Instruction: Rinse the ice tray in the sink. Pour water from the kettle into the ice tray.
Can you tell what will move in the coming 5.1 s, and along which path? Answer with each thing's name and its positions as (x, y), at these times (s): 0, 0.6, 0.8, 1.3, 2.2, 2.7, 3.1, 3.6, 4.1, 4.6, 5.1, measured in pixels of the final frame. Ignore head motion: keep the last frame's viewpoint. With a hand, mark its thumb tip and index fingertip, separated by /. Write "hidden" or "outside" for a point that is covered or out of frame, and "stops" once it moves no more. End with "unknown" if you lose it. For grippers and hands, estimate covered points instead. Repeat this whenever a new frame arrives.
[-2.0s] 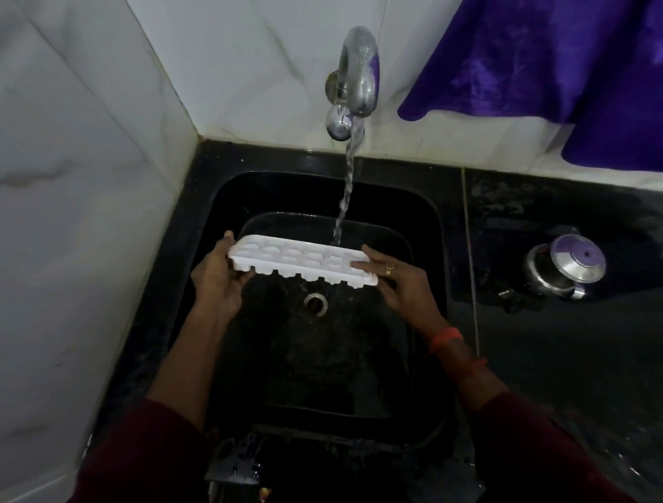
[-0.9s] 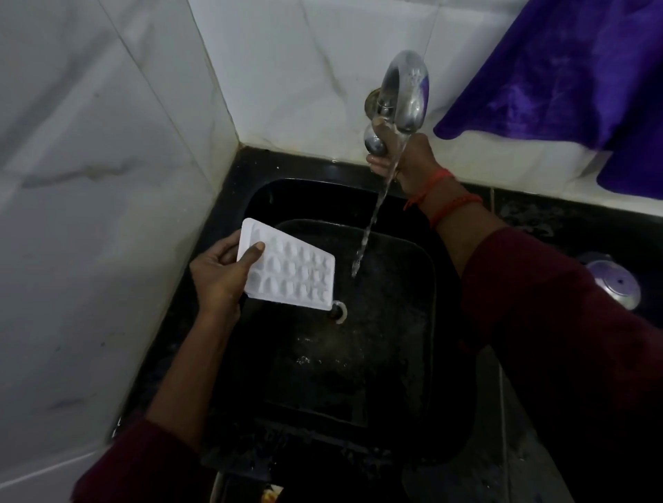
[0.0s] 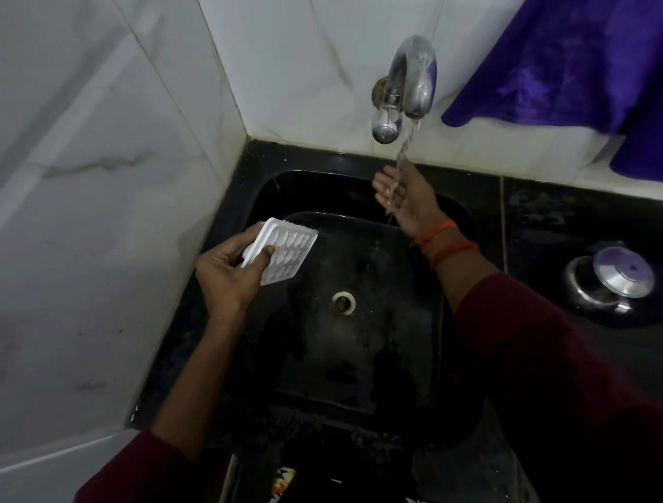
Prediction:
white plastic ice tray: (282, 251) (299, 284) (309, 286) (375, 308) (581, 372) (579, 372) (583, 374) (586, 374) (583, 372) stops
small steel kettle with lid: (609, 278) (609, 278) (609, 278) (609, 278) (609, 278) (609, 278) (618, 279) (623, 285) (640, 292) outside outside
left hand: (269, 250)/(262, 227) (262, 272)/(251, 254) (264, 277)/(254, 257) (313, 296)/(312, 280) (509, 341)/(501, 332) (509, 335)/(496, 329) (511, 340)/(503, 334) (511, 342)/(507, 337) (508, 343)/(504, 339) (503, 346)/(496, 341) (502, 344)/(500, 340)
right hand: (396, 158)/(378, 173) (362, 265)/(360, 259) (381, 281)/(384, 265) (464, 311)/(475, 296) outside (628, 302)/(608, 312) (628, 295)/(607, 312) (646, 302)/(639, 322) outside/(652, 326) outside outside

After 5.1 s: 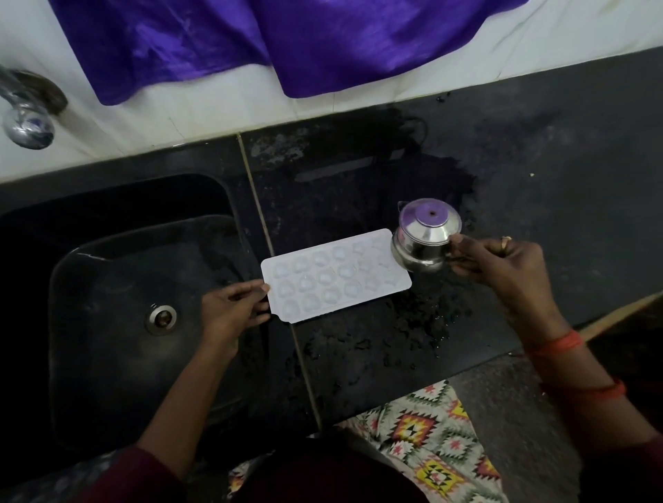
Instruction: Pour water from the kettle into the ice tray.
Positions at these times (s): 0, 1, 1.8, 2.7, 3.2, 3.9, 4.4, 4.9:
small steel kettle with lid: (426, 234) (424, 252) (423, 254) (431, 254) (433, 270) (434, 273) (439, 269) (442, 285)
right hand: (458, 237)/(454, 249) (453, 244)/(449, 257) (455, 247)/(449, 259) (467, 255)/(464, 266) (470, 268)/(463, 277) (469, 273)/(462, 277) (479, 272)/(474, 278) (483, 286)/(474, 288)

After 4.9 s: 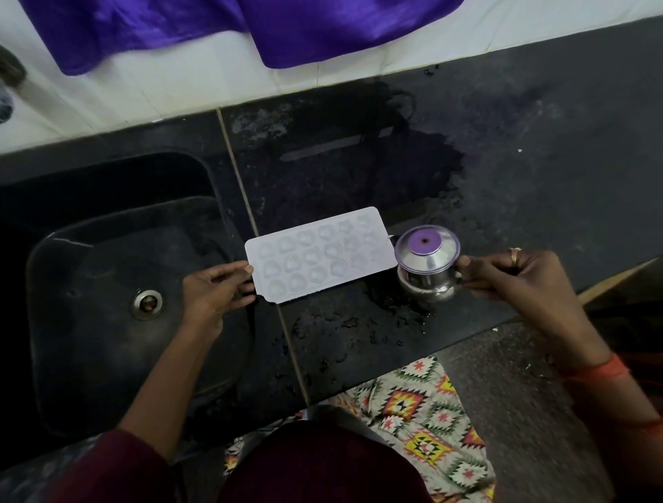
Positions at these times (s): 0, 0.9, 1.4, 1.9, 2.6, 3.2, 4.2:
small steel kettle with lid: (427, 261) (430, 268) (421, 260) (412, 267) (412, 267) (405, 250) (404, 249)
right hand: (466, 260)/(458, 263) (462, 265)/(460, 271) (459, 260)/(455, 263) (443, 264)/(442, 269) (442, 264)/(441, 269) (440, 246)/(436, 251) (430, 242)/(432, 249)

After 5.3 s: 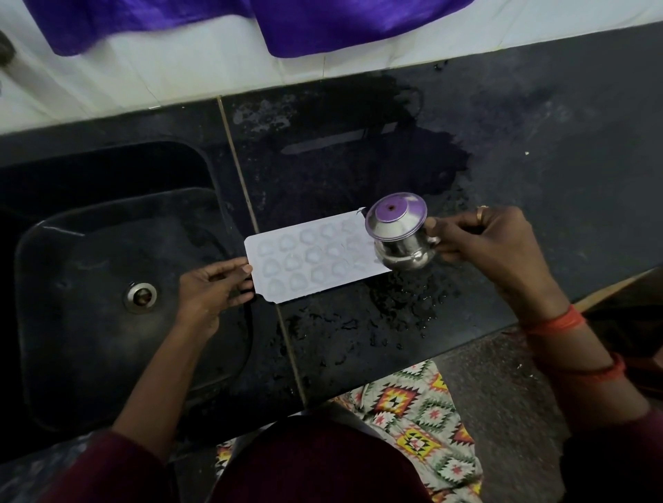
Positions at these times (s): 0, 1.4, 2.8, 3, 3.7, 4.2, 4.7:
small steel kettle with lid: (400, 230) (387, 226) (382, 230) (381, 227) (388, 244) stops
right hand: (425, 218)/(428, 227) (417, 218)/(419, 221) (407, 223)/(411, 223) (415, 221)/(413, 222) (416, 241)/(421, 241) stops

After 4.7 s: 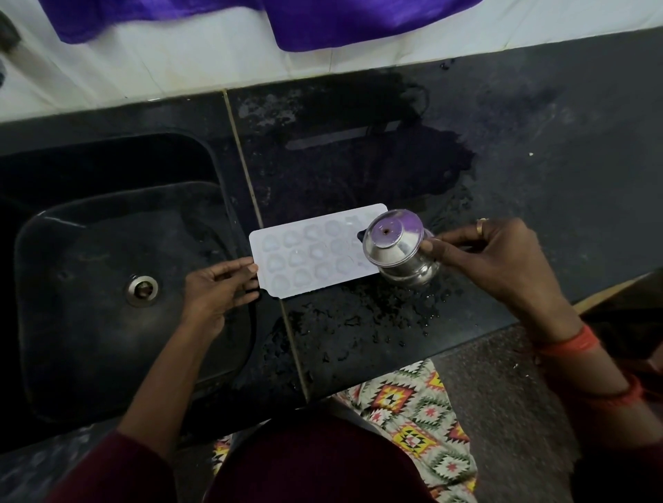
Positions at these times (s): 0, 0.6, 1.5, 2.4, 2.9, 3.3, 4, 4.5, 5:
small steel kettle with lid: (399, 246) (398, 248) (404, 265) (403, 256) (382, 263) (375, 268) (374, 266) (366, 242) (367, 242)
right hand: (426, 244)/(429, 242) (436, 248)/(434, 245) (430, 267)/(434, 260) (440, 255)/(440, 254) (406, 266)/(410, 259) (397, 267)/(402, 262) (400, 265)/(402, 259) (388, 240)/(397, 234) (387, 240)/(396, 235)

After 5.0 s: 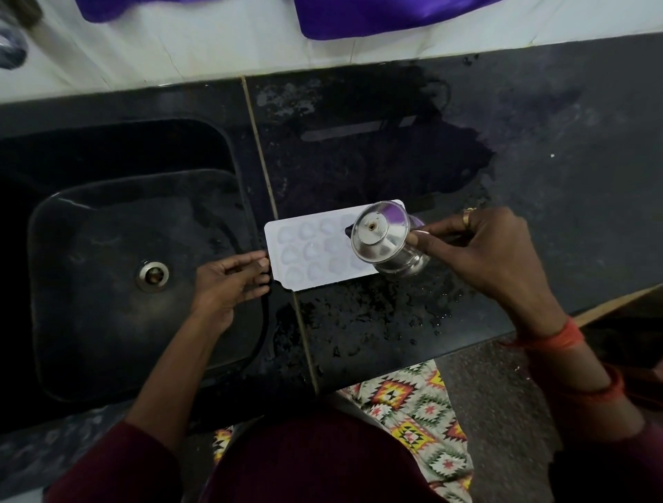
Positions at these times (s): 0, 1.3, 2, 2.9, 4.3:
small steel kettle with lid: (387, 238) (381, 218) (382, 218) (364, 215) (360, 221)
right hand: (410, 237)/(418, 232) (401, 209)/(413, 208) (401, 212)/(415, 207) (385, 209)/(396, 207) (374, 214)/(387, 209)

